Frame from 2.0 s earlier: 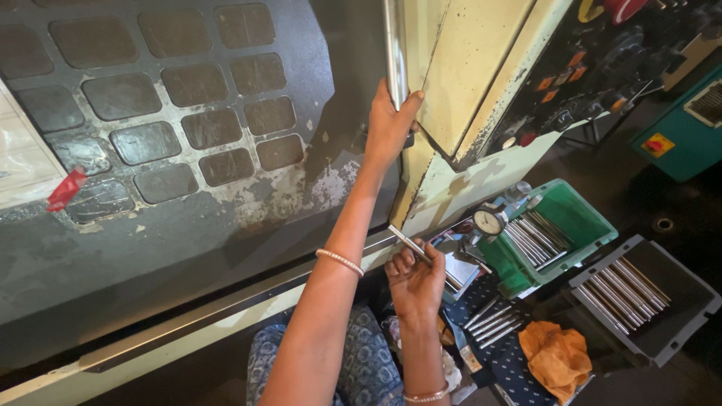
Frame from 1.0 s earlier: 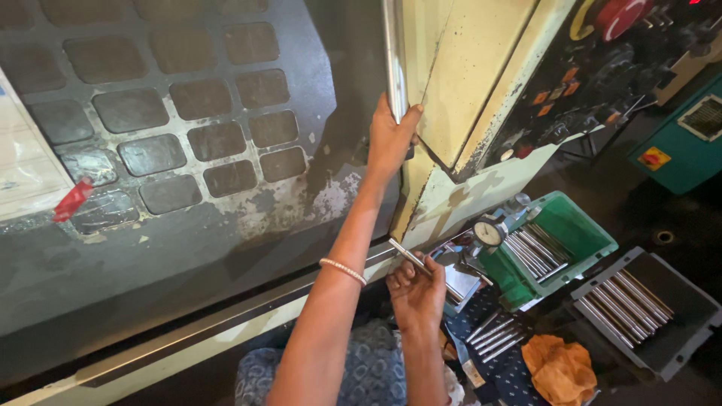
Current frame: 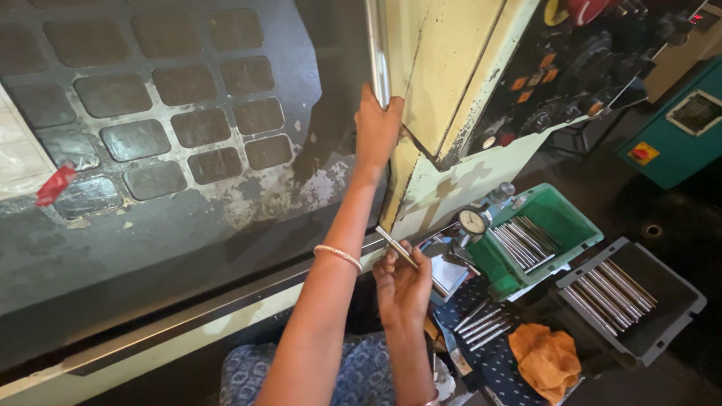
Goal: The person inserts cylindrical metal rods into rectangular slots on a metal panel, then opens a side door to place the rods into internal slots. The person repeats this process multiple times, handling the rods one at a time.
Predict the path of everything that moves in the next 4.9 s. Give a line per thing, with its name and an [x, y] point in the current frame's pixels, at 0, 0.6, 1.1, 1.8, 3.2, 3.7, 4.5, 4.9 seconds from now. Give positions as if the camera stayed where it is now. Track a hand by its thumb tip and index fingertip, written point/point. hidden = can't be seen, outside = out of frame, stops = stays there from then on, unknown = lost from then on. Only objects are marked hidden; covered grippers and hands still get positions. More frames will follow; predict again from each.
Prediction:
grey sliding machine door with grid window: [192, 157] [192, 157] [194, 156] [193, 155] [194, 157] [194, 157] [143, 183] [123, 197]
shiny steel rod: [411, 259] [420, 266] [415, 269] [418, 266] [410, 256] [411, 260] [408, 217] [401, 204]
left hand: [396, 98]/[385, 94] [397, 95]/[384, 93] [397, 99]/[383, 91] [395, 101]/[385, 95] [398, 102]/[387, 100] [399, 104]/[386, 98] [325, 119]/[312, 120] [269, 134]/[262, 140]
right hand: [417, 250]/[403, 248] [429, 256]/[414, 250] [420, 256]/[406, 250] [421, 254]/[408, 244] [413, 245]/[401, 233] [415, 246]/[402, 232] [422, 201]/[390, 196] [417, 189]/[383, 190]

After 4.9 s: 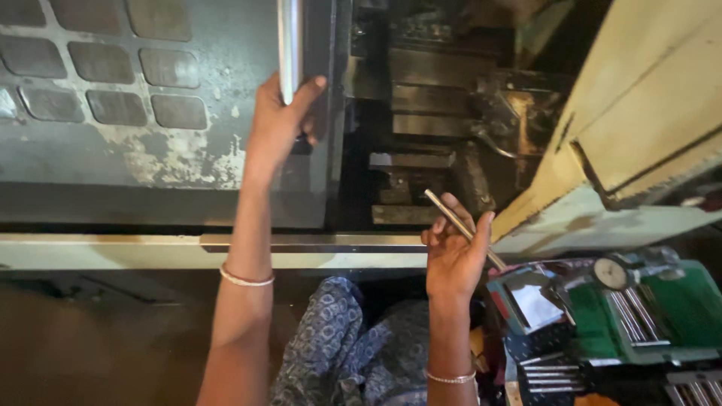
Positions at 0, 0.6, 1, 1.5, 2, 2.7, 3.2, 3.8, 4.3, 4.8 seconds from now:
grey sliding machine door with grid window: [118, 101] [69, 115] [75, 109] [79, 114] [80, 114] [81, 116] [86, 115] [94, 111] [101, 106] [189, 118]
shiny steel rod: [464, 229] [391, 140] [375, 124] [360, 108] [356, 121] [346, 89] [345, 90] [343, 82] [343, 82] hidden
shiny steel rod: hidden [336, 84] [350, 93] [370, 99] [355, 98] [374, 105] [373, 104] [371, 153] [395, 206] [476, 226]
left hand: [323, 79]/[315, 85] outside outside outside outside outside outside outside [242, 96]/[226, 99] [346, 87]/[334, 84]
right hand: [494, 218]/[448, 200] [386, 104]/[371, 108] [349, 71]/[335, 79] [390, 63]/[366, 70] [356, 75]/[353, 88] [353, 83]/[360, 85] [350, 84]/[358, 85] [358, 118]/[360, 122] [390, 177]/[391, 178] [467, 198]/[466, 182]

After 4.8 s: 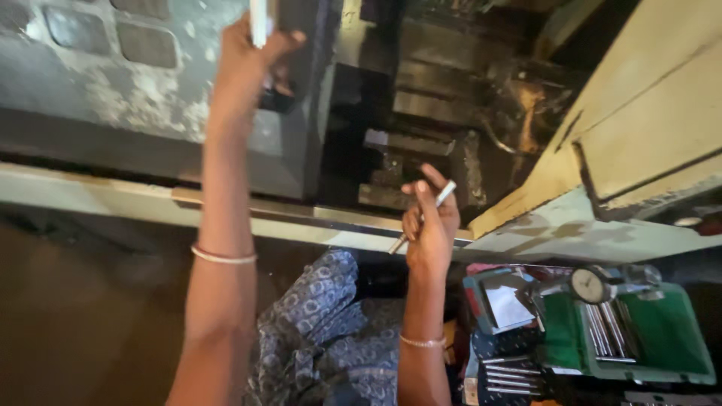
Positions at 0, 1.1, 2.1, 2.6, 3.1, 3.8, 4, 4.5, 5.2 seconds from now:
grey sliding machine door with grid window: [96, 45] [309, 82] [321, 91] [323, 89] [325, 87] [326, 85] [327, 86] [331, 85] [335, 82]
shiny steel rod: [423, 217] [672, 265] [510, 323] [507, 322] [515, 316] [519, 315] [520, 315] [545, 330] [517, 305]
left hand: [296, 40]/[285, 34] [558, 110]/[539, 100] [587, 128]/[564, 131] unknown
right hand: [423, 186]/[427, 170] [667, 242]/[675, 240] [505, 317]/[512, 311] [492, 319]/[498, 316] [500, 309]/[506, 309] [509, 305]/[512, 311] [511, 303]/[515, 306] [529, 323]/[536, 320] [513, 304]/[528, 300]

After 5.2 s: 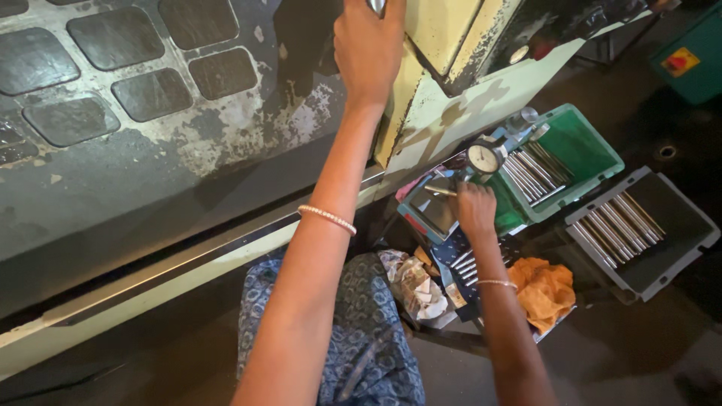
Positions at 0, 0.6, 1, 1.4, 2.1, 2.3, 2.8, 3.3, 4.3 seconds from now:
grey sliding machine door with grid window: [133, 92] [128, 151] stops
shiny steel rod: [453, 194] [463, 216] [394, 250] [406, 238] [391, 257] [391, 254] [393, 254] [395, 252] [397, 266]
brass-toned slotted gauge plate: hidden [429, 222] [372, 256] [379, 283] [368, 284] [366, 282] [364, 280] [367, 283] [372, 294]
grey slotted gauge plate: hidden hidden hidden hidden [388, 249] [387, 247] [387, 248] [389, 252] [393, 263]
left hand: outside/[372, 7] [377, 134]/[348, 105] [365, 230]/[376, 239] [387, 249]/[400, 259] [364, 238]/[377, 257] [364, 236]/[377, 256] [367, 237]/[380, 255] [373, 240]/[385, 257] [374, 247]/[390, 258]
right hand: [450, 195]/[460, 184] [446, 222]/[440, 227] [388, 258]/[394, 258] [401, 249]/[406, 260] [400, 276]/[403, 260] [398, 275]/[402, 259] [400, 274]/[399, 259] [404, 270]/[396, 270] [386, 285]/[385, 276]

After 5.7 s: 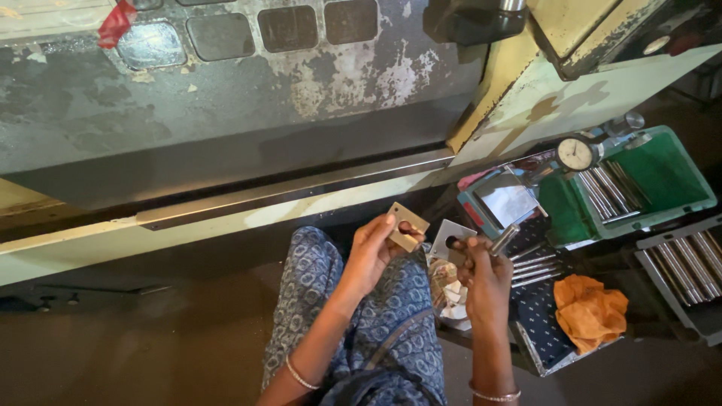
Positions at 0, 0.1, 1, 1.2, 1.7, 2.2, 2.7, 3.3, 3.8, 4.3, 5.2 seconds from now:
shiny steel rod: [496, 247] [495, 248] [457, 240] [448, 238] [445, 245] [476, 232] [407, 247] [448, 238] [510, 206] [511, 194] [537, 233]
brass-toned slotted gauge plate: [407, 227] [412, 227] [429, 234] [432, 236] [439, 245] [419, 240] hidden hidden hidden hidden hidden
grey slotted gauge plate: [452, 241] [453, 241] [409, 268] [408, 269] [403, 269] [395, 269] hidden hidden hidden hidden hidden
left hand: [388, 221]/[405, 227] [399, 222]/[414, 224] [423, 222]/[439, 229] [423, 225]/[436, 235] [431, 234]/[444, 238] [417, 229]/[428, 235] [395, 216]/[406, 228] [422, 226]/[435, 221] [450, 221]/[460, 221] [435, 232]/[449, 240] [435, 239]/[444, 241]
right hand: [475, 242]/[467, 245] [474, 242]/[466, 245] [468, 246]/[460, 236] [454, 247]/[455, 238] [454, 257]/[443, 258] [457, 237]/[452, 240] [406, 253]/[416, 241] [436, 250]/[448, 241] [503, 217]/[514, 212] [507, 200]/[517, 194] [522, 232]/[522, 237]

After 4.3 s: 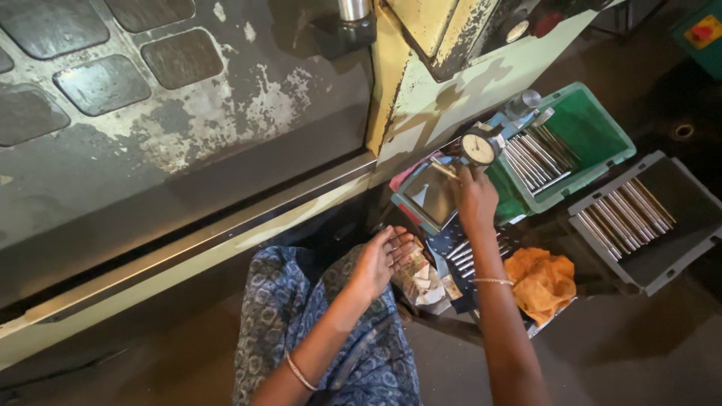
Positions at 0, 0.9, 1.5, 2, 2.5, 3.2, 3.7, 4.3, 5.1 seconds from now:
shiny steel rod: [452, 174] [484, 208] [453, 198] [447, 192] [452, 178] [458, 173] [512, 160] hidden hidden
shiny steel rod: [464, 242] [464, 242] [464, 242] [464, 242] [464, 242] [464, 242] [464, 242] [464, 242] [437, 242]
left hand: [387, 228]/[403, 232] [389, 235]/[398, 235] [380, 239]/[390, 239] [372, 230]/[377, 227] [371, 229]/[377, 226] [372, 229]/[377, 226] [389, 241]/[395, 238] [434, 238]/[440, 246] [397, 237]/[412, 232]
right hand: [451, 181]/[458, 172] [469, 210]/[471, 215] [440, 198]/[441, 198] [432, 201]/[435, 193] [439, 185]/[442, 180] [446, 178]/[450, 174] [508, 141]/[511, 156] [470, 208]/[488, 212] [452, 251]/[464, 242]

